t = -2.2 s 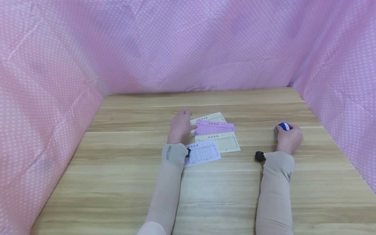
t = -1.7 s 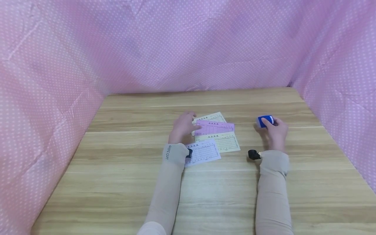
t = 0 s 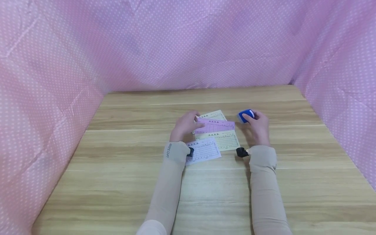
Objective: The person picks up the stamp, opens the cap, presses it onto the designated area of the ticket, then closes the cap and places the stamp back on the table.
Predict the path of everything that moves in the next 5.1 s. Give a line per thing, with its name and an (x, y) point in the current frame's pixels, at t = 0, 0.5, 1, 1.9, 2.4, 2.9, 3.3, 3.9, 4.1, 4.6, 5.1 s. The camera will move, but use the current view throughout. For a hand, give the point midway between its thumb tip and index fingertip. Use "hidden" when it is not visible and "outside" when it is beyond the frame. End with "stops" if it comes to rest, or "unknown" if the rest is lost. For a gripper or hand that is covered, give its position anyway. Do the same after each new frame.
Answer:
blue stamp: (246, 116) (243, 116) (242, 115) (234, 115) (227, 115) (223, 116) (220, 116) (216, 117) stops
translucent gray stamp cap: (240, 118) (237, 118) (235, 117) (227, 117) (221, 117) (216, 117) (212, 117) (208, 116) stops
left hand: (202, 120) (207, 121) (209, 116) (209, 116) (209, 116) (210, 117) stops
right hand: (247, 112) (244, 112) (243, 111) (233, 111) (226, 111) (222, 112) (219, 113) (214, 115) stops

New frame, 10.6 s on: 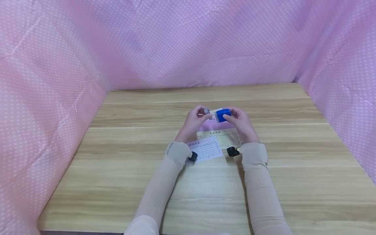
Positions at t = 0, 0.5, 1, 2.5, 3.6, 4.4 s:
translucent gray stamp cap: (206, 112) (196, 109) (189, 111) (172, 119) (173, 127) (176, 131)
left hand: (210, 113) (199, 109) (191, 110) (171, 116) (173, 127) (175, 131)

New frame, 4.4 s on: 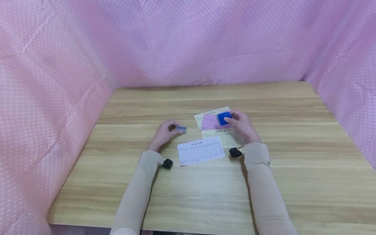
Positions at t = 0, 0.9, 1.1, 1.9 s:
left hand: (180, 130) (183, 122) (195, 129) (203, 146)

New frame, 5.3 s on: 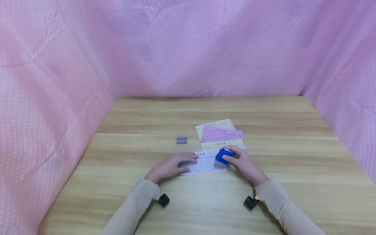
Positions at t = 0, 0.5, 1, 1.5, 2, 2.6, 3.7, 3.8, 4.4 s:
blue stamp: (224, 156) (224, 156) (224, 160) (222, 163) stops
right hand: (221, 154) (221, 153) (221, 159) (218, 165) stops

